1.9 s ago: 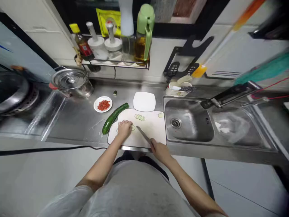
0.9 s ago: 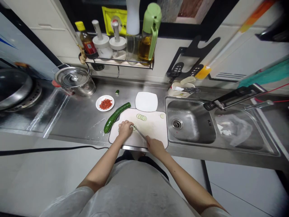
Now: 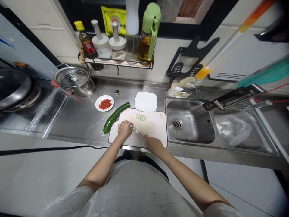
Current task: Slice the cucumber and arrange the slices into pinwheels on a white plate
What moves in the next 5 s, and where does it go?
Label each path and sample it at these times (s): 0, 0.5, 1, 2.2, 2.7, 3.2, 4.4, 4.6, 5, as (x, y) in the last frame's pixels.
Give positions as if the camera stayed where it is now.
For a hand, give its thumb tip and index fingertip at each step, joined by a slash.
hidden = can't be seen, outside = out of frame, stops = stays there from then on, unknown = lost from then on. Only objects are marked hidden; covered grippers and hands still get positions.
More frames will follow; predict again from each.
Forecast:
kitchen cleaver with black handle: (141, 135) (143, 137) (145, 138) (156, 133) (160, 133) (153, 133) (140, 134) stops
cucumber slice: (134, 128) (134, 128) (134, 128) (123, 130) (123, 130) hidden hidden hidden hidden
cucumber slice: (144, 118) (144, 118) (144, 118) (144, 118) (145, 120) (135, 127) (133, 128) stops
left hand: (131, 127)/(133, 125) (132, 127)/(133, 125) (131, 127)/(133, 127) (141, 120)/(142, 115) (143, 119)/(145, 119) (133, 126)/(134, 126) (129, 126)/(132, 124) stops
right hand: (149, 141)/(146, 139) (151, 145)/(149, 142) (154, 148)/(151, 144) (160, 140)/(159, 139) (164, 142)/(162, 140) (157, 141)/(157, 141) (146, 141)/(146, 140) stops

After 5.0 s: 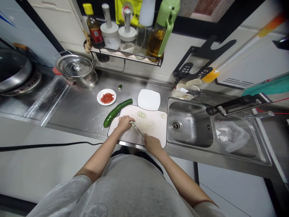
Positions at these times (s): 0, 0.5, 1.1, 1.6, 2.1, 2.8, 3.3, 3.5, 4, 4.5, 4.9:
kitchen cleaver with black handle: (140, 132) (141, 131) (143, 135) (147, 137) (146, 136) (155, 133) (156, 135) (156, 133) (145, 134) (141, 133) (140, 132)
cucumber slice: (134, 125) (134, 125) (134, 125) (133, 128) (123, 126) (123, 126) (123, 126) (123, 126) hidden hidden hidden
cucumber slice: (144, 116) (144, 116) (144, 116) (144, 116) (144, 116) (144, 116) (145, 118) (142, 120) (135, 125) stops
left hand: (130, 123)/(135, 122) (130, 123)/(135, 122) (132, 123)/(133, 122) (132, 126)/(132, 126) (120, 125)/(121, 124) (143, 116)/(143, 112) (143, 116)/(145, 117) (140, 119)/(142, 119) (132, 123)/(134, 123) stops
right hand: (147, 139)/(145, 138) (148, 139)/(145, 137) (154, 148)/(150, 144) (154, 146)/(152, 145) (152, 144)/(150, 142) (158, 142)/(158, 139) (161, 143)/(159, 139) (160, 142)/(159, 138) (151, 142)/(150, 141) (147, 140)/(146, 139) (147, 140)/(146, 140)

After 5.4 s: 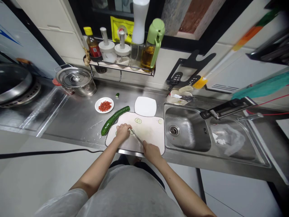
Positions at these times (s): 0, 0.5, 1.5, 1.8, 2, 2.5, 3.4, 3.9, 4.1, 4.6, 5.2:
kitchen cleaver with black handle: (138, 139) (138, 139) (143, 143) (143, 143) (143, 142) (145, 143) (151, 140) (141, 140) (140, 140) stops
cucumber slice: (132, 132) (132, 132) (133, 132) (122, 133) (121, 133) (121, 133) (119, 133) hidden hidden hidden hidden
cucumber slice: (139, 121) (139, 121) (139, 121) (139, 121) (139, 121) (139, 121) (137, 128) (132, 132) stops
left hand: (128, 131)/(131, 129) (128, 131)/(131, 129) (130, 131)/(132, 131) (122, 132)/(122, 131) (120, 133)/(120, 131) (127, 129)/(128, 125) (134, 126)/(136, 126) (130, 132)/(130, 129) stops
right hand: (145, 146)/(144, 145) (146, 147)/(143, 145) (151, 153)/(149, 150) (151, 151)/(149, 150) (150, 151)/(149, 150) (151, 150)/(150, 149) (155, 147)/(154, 148) (148, 149)/(147, 147) (146, 148)/(146, 147) (146, 148)/(145, 146) (146, 147)/(145, 145)

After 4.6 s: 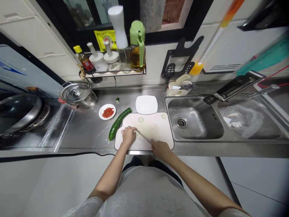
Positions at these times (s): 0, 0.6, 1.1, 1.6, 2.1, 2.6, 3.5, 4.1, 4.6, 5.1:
kitchen cleaver with black handle: (145, 137) (145, 137) (145, 137) (145, 137) (153, 143) (154, 143) (154, 143) (161, 136) (163, 138) (159, 137)
cucumber slice: (137, 133) (137, 133) (137, 133) (137, 133) (138, 132) (131, 135) (126, 134) stops
cucumber slice: (141, 119) (141, 119) (141, 119) (141, 119) (141, 119) (141, 119) (141, 119) (141, 119) (142, 121) (141, 126)
left hand: (135, 132)/(137, 130) (135, 132)/(137, 130) (135, 132)/(137, 130) (135, 132)/(137, 130) (137, 133)/(136, 130) (129, 135)/(130, 134) (127, 135)/(126, 131) (140, 125)/(137, 120) (140, 121)/(140, 119) (138, 127)/(140, 124)
right hand: (154, 145)/(153, 144) (154, 144)/(152, 143) (154, 144)/(152, 142) (155, 143)/(152, 142) (163, 151)/(160, 148) (164, 149)/(161, 148) (163, 149)/(161, 149) (167, 144)/(167, 143) (170, 146)/(170, 146) (166, 145)/(166, 144)

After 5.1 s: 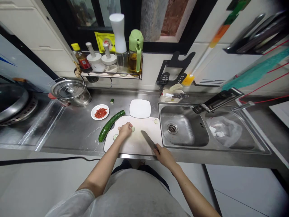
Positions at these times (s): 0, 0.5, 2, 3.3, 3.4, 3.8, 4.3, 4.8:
kitchen cleaver with black handle: (149, 141) (140, 139) (134, 140) (137, 142) (138, 143) (157, 136) (158, 130) (157, 128)
cucumber slice: (132, 129) (129, 134) (129, 134) (129, 134) (129, 134) (129, 134) (126, 135) (119, 137)
left hand: (130, 129)/(132, 127) (124, 133)/(127, 131) (125, 134)/(128, 132) (125, 133)/(128, 132) (126, 133)/(127, 131) (128, 134)/(128, 133) (126, 134)/(126, 133) (119, 137)/(118, 136)
right hand: (155, 149)/(155, 149) (147, 147)/(147, 145) (143, 146)/(142, 145) (149, 151)/(145, 148) (150, 152)/(146, 148) (157, 141)/(157, 142) (157, 133)/(158, 134) (158, 133)/(162, 133)

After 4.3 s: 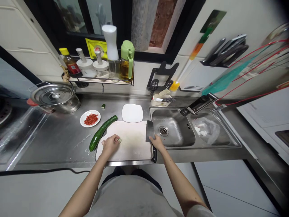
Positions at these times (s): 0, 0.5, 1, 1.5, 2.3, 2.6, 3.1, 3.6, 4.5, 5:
square white plate: (132, 113) (132, 113) (132, 113) (132, 113) (135, 112) (133, 127) (131, 141) stops
cucumber slice: (119, 140) (112, 144) (110, 144) stops
left hand: (119, 140)/(119, 139) (111, 144)/(111, 143) (107, 145)/(109, 141) (125, 124)/(123, 119) (124, 118)/(125, 115) (121, 132)/(121, 127) (119, 149)/(118, 145) (119, 148)/(117, 144) (106, 146)/(105, 144) (107, 144)/(106, 143)
right hand: (150, 137)/(151, 137) (150, 136)/(154, 136) (150, 133)/(154, 130) (144, 111)/(145, 110) (146, 116)/(144, 115) (147, 126)/(147, 126) (144, 143)/(144, 142) (144, 143)/(142, 141) (142, 141)/(142, 138) (141, 141)/(141, 139)

